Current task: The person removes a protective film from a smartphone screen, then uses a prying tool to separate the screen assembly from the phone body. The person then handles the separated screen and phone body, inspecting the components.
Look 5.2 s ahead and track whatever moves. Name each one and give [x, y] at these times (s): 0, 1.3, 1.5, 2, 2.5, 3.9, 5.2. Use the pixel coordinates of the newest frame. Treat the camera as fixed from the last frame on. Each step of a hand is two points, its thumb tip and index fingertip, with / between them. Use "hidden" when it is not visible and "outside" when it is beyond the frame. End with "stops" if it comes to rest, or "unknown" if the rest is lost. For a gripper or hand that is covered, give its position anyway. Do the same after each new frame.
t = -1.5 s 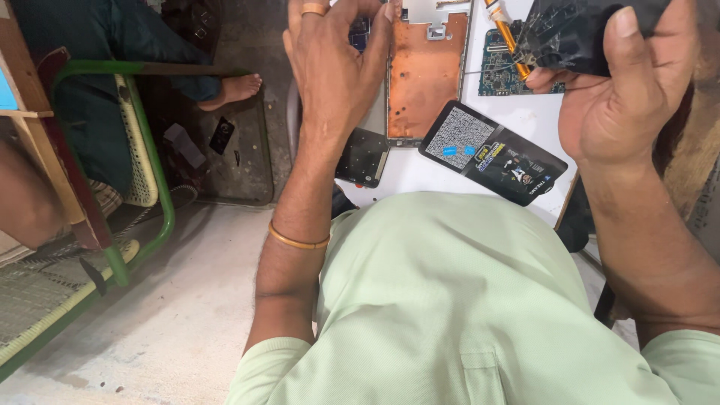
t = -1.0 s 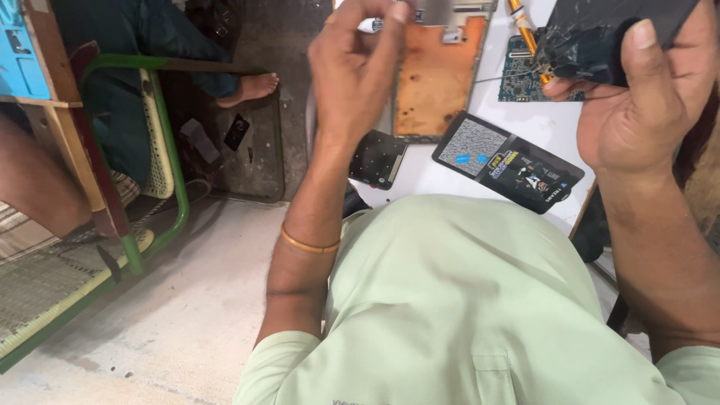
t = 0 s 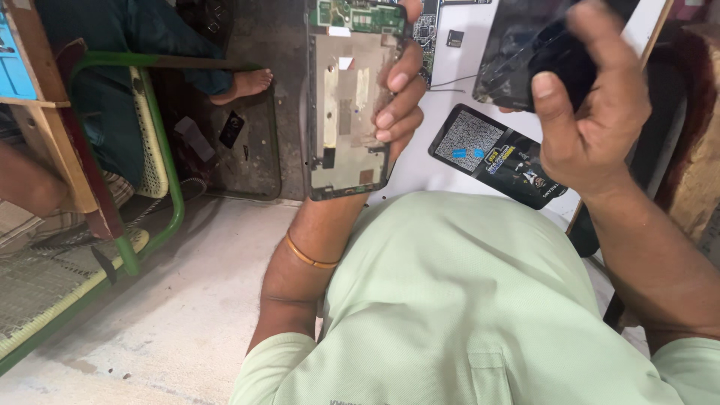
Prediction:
copper-lined phone frame: [353, 96] [524, 35] [538, 24] [548, 29] [463, 66] [432, 66] [448, 95]
cracked black phone screen: [546, 47] hidden hidden hidden [535, 28] [538, 35] [426, 74]
silver and black metal plate: hidden [381, 117] [393, 91] [417, 51] [394, 85] stops
left hand: [351, 58]/[408, 21] [390, 198]/[348, 92] [414, 178]/[365, 75] [438, 152]/[384, 19] [418, 98]/[421, 66] [408, 98]/[405, 72] [370, 80]/[389, 63]
right hand: [549, 76]/[592, 32] [586, 55]/[573, 70] [600, 50]/[584, 66] [612, 42]/[598, 61] [519, 89]/[515, 91] [543, 67]/[599, 0] [509, 98]/[506, 58]

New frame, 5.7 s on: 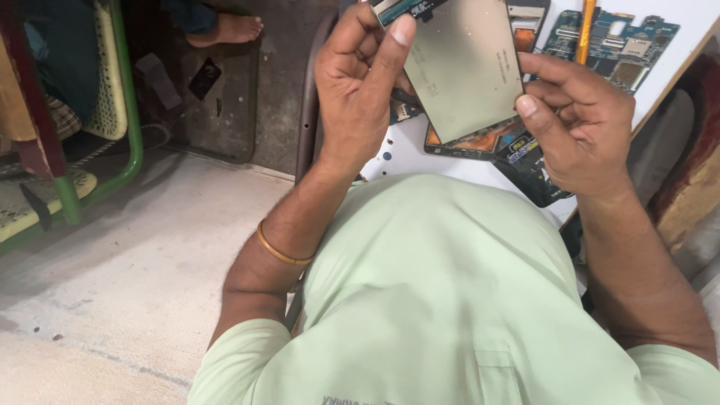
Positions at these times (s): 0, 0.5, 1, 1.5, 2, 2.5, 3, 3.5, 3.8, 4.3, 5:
cracked black phone screen: [457, 51] [471, 68] [515, 64] [556, 61] [595, 58] [518, 51] [511, 42] [465, 65] [459, 78] [455, 89] [460, 72]
silver-backed white backlight panel: [461, 58] [474, 75] hidden hidden hidden [518, 53] [511, 44] [469, 72] [463, 83] [459, 93] [467, 79]
left hand: [401, 29]/[410, 35] [416, 32]/[422, 28] [342, 12]/[340, 41] [344, 36]/[342, 57] [371, 49]/[369, 45] [463, 89]/[465, 46] [460, 97]/[461, 68] [425, 53]/outside [411, 39]/[400, 2] [417, 52]/[399, 11] [429, 49]/[408, 15]
right hand: [523, 100]/[524, 59] [534, 100]/[539, 68] [667, 54]/[676, 46] unknown

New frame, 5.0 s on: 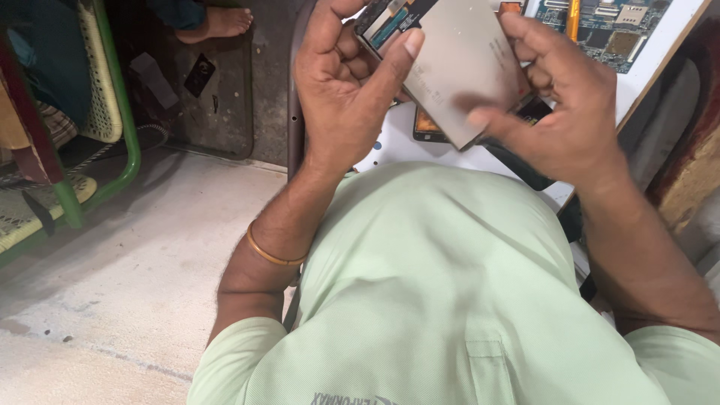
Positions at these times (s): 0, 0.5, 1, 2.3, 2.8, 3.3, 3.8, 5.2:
cracked black phone screen: [448, 58] [445, 61] [453, 41] [473, 82] [403, 43] [381, 14] [370, 16] [406, 36]
silver-backed white backlight panel: [456, 65] [453, 61] [457, 43] [556, 88] [635, 50] [638, 40] [654, 29] [641, 47]
translucent gray screen film: hidden hidden hidden [556, 88] [635, 50] [638, 40] [654, 29] [641, 47]
left hand: [413, 36]/[388, 1] [466, 116]/outside [483, 149]/outside [484, 191]/[454, 4] [393, 101]/outside [351, 64]/outside [341, 60]/outside [352, 50]/outside
right hand: [469, 121]/[510, 26] [446, 177]/[485, 27] [454, 164]/[485, 26] [498, 170]/[528, 27] [545, 123]/outside [535, 106]/[547, 46] [574, 88]/[614, 22] [563, 117]/outside

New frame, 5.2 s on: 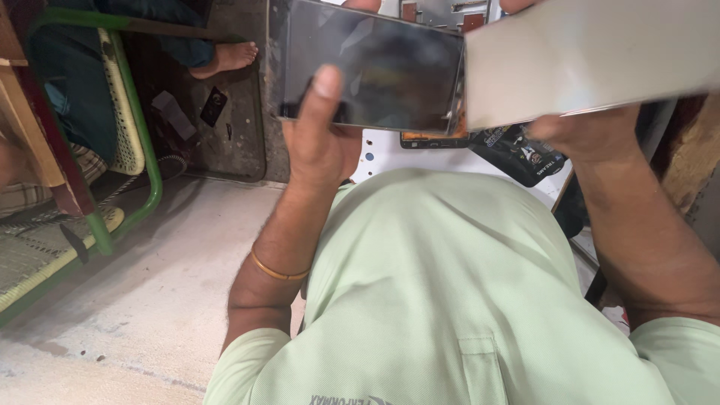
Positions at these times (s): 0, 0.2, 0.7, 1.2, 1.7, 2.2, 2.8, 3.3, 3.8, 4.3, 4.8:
cracked black phone screen: [369, 68] [363, 72] [357, 100] [361, 105] [398, 95] [451, 153] stops
silver-backed white backlight panel: [596, 56] [602, 51] [623, 31] [519, 43] [506, 53] [459, 66] [442, 99] [448, 73] [447, 68] [440, 58] [449, 67]
translucent gray screen film: [596, 56] [602, 51] [623, 31] hidden hidden hidden [442, 99] [448, 73] [447, 68] [440, 58] [449, 67]
left hand: [329, 81]/[347, 29] [272, 66]/[339, 27] [211, 99]/[347, 7] [217, 96]/[376, 22] [345, 54]/[398, 35] [475, 134]/[402, 2] [429, 178]/[404, 34] [387, 134]/[390, 56] [355, 74]/[373, 71] [339, 47]/[356, 44] [383, 62]/[374, 38]
right hand: [531, 125]/[544, 8] [627, 111]/[570, 4] [719, 54]/[577, 42] [557, 29]/[551, 21] [522, 56]/[524, 42] [484, 107]/[497, 91] [459, 167]/[485, 48] [454, 134]/[503, 33] [457, 134]/[513, 19] [517, 88]/[524, 28] [516, 107]/[526, 48]

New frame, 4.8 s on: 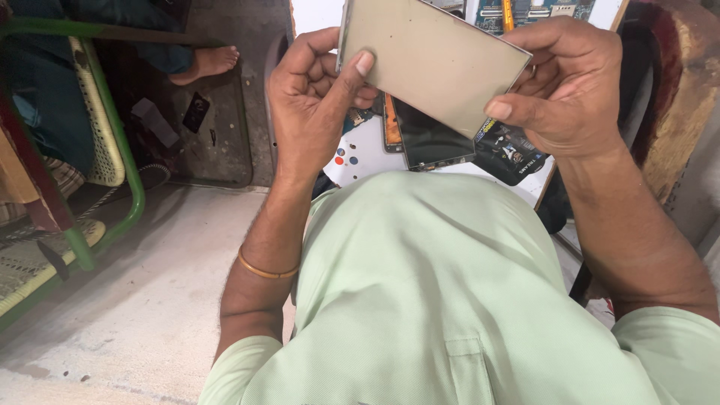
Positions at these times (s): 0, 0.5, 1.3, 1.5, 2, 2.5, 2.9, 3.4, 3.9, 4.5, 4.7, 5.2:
silver-backed white backlight panel: [430, 62] [432, 57] [386, 64] [394, 68] [404, 73] [402, 78] [403, 79] [409, 80] [426, 67] [451, 52] [458, 51] [449, 52]
translucent gray screen film: [430, 62] [432, 57] hidden hidden hidden hidden hidden [405, 80] [422, 67] [451, 52] [458, 51] [447, 52]
left hand: [363, 57]/[354, 34] [362, 58]/[350, 45] [389, 88]/outside [402, 105]/outside [415, 119]/outside [416, 129]/[360, 10] [414, 129]/[359, 9] [411, 116]/outside [430, 94]/outside [459, 125]/[387, 0] [465, 136]/[437, 46] [467, 135]/[454, 76]
right hand: [496, 100]/[504, 42] [500, 83]/[514, 33] [436, 164]/[436, 101] [436, 161]/[436, 100] [439, 165]/[429, 85] [446, 170]/[432, 87] [446, 169]/[431, 88] [448, 164]/[427, 85] [471, 141]/[439, 74] [513, 92]/[441, 41] [513, 92]/[452, 37] [489, 108]/[456, 36]

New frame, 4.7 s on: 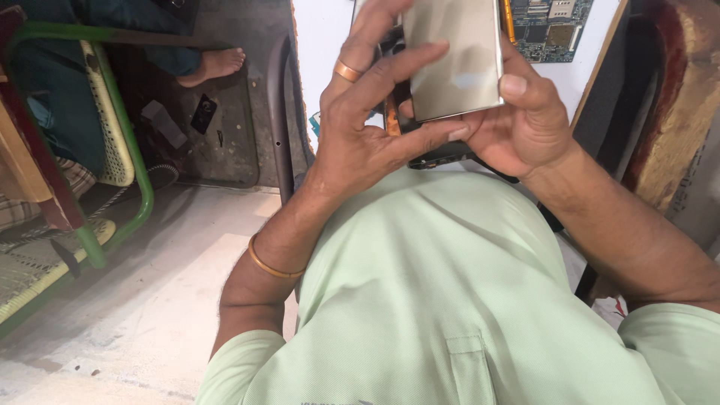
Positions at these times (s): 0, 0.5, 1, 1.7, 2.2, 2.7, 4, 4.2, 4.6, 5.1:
silver-backed white backlight panel: [452, 47] [444, 49] [459, 45] [462, 46] [497, 55] [499, 59] [449, 93] [442, 114] [429, 120] [431, 113]
translucent gray screen film: [452, 47] [441, 49] [443, 33] [460, 37] [493, 51] [499, 55] [436, 2] [412, 11] [386, 15] [362, 11]
left hand: [461, 133]/[431, 43] [463, 132]/[449, 72] [434, 99]/[438, 73] [449, 113]/[450, 95] [449, 122]/[423, 58] [435, 111]/[428, 78] [368, 10]/outside [389, 28]/[386, 19] [358, 14]/[372, 19] [331, 6]/[353, 3]
right hand: [507, 87]/[447, 34] [485, 104]/[451, 33] [488, 95]/[457, 25] [473, 103]/[475, 26] [477, 75]/[508, 15] [481, 76]/[504, 17] [454, 141]/[437, 72] [455, 160]/[426, 96] [448, 160]/[417, 100] [451, 158]/[419, 90]

